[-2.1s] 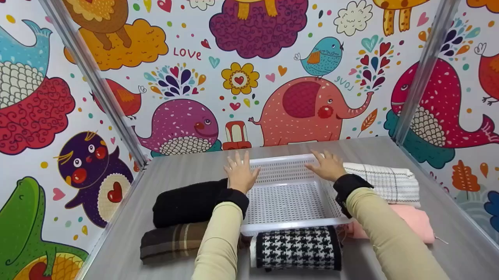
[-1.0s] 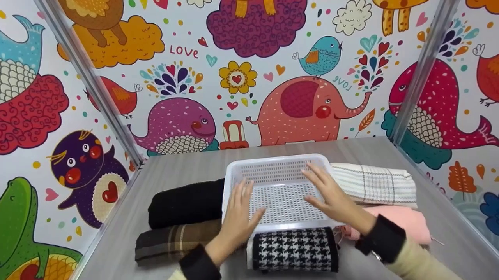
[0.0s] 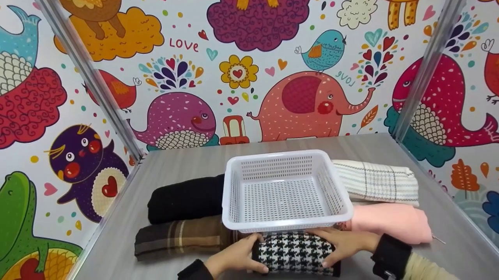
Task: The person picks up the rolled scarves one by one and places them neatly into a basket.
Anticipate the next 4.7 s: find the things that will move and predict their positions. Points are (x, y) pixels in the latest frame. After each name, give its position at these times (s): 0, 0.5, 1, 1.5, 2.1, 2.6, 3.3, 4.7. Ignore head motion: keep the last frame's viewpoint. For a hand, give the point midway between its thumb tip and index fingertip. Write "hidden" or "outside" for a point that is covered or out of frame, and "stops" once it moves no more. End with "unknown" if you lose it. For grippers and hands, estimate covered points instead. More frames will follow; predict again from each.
black and white houndstooth scarf: (296, 252) (294, 253) (295, 253) (295, 248) (291, 211) (285, 170) (276, 164) (278, 180)
left hand: (266, 258) (265, 254) (265, 259) (263, 252) (260, 218) (253, 178) (244, 167) (253, 170)
right hand: (313, 249) (315, 250) (316, 250) (320, 249) (320, 206) (319, 165) (299, 155) (297, 165)

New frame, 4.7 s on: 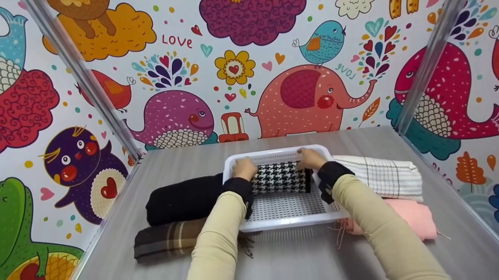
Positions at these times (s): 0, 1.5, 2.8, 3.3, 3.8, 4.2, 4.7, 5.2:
brown plaid scarf: (181, 238) (189, 237) (196, 255) (225, 258) (271, 254) (290, 254) stops
left hand: (252, 169) (185, 239) (204, 264) (234, 266) (276, 265) (295, 261) (268, 264) (266, 258)
right hand: (297, 163) (315, 248) (312, 250) (307, 251) (299, 256) (308, 258) (318, 258) (313, 252)

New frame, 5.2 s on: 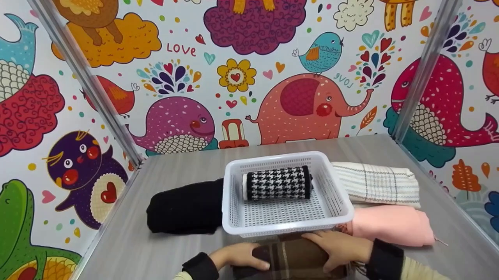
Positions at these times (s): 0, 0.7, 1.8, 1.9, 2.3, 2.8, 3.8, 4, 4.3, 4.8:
brown plaid scarf: (290, 256) (286, 253) (287, 251) (289, 251) (291, 234) (287, 186) (286, 211) stops
left hand: (266, 263) (259, 254) (253, 259) (253, 259) (251, 241) (253, 193) (256, 219) (254, 213) (252, 197) (207, 187)
right hand: (313, 257) (312, 260) (312, 247) (315, 247) (324, 230) (315, 182) (312, 211) (311, 202) (304, 181) (287, 180)

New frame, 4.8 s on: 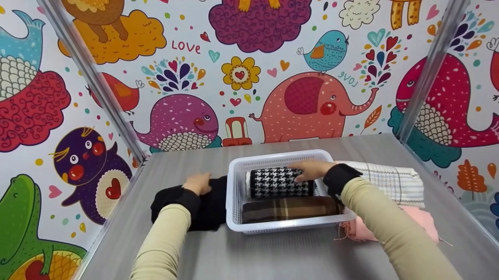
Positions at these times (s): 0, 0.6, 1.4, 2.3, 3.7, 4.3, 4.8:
black scarf: (192, 204) (194, 212) (194, 218) (197, 215) (250, 152) (254, 153) (274, 155)
left hand: (211, 184) (197, 205) (192, 224) (193, 211) (247, 151) (263, 155) (251, 162)
right hand: (291, 178) (289, 185) (290, 186) (290, 185) (269, 154) (285, 148) (303, 149)

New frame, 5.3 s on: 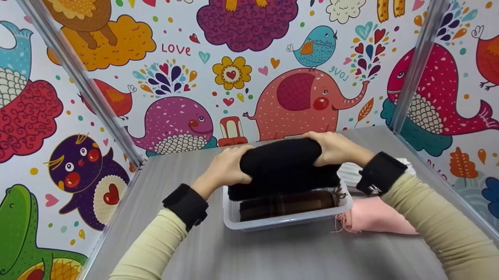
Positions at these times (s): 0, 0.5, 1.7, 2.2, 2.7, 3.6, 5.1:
black scarf: (282, 165) (281, 176) (282, 179) (278, 178) stops
pink scarf: (380, 217) (380, 217) (380, 217) (380, 217) (385, 219) (355, 238) (285, 249)
left hand: (252, 167) (254, 175) (256, 184) (213, 187) (211, 232) (227, 250) (271, 254)
right hand: (307, 155) (301, 165) (308, 171) (377, 197) (385, 221) (355, 235) (297, 250)

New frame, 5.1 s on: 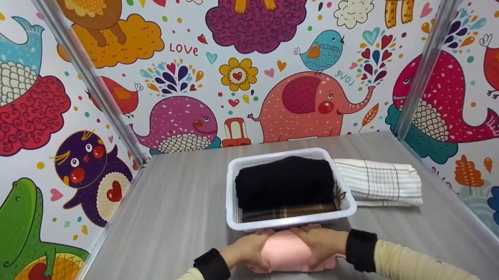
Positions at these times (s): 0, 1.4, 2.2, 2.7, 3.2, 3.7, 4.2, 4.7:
pink scarf: (288, 251) (288, 229) (288, 203) stops
white checked scarf: (378, 182) (378, 182) (378, 182) (378, 182) (378, 182) (378, 182) (376, 183) (384, 203)
left hand: (272, 256) (263, 235) (269, 207) (273, 211) (265, 210) (214, 210) (214, 241) (226, 255)
right hand: (299, 253) (307, 227) (307, 205) (302, 208) (314, 198) (364, 168) (363, 183) (378, 204)

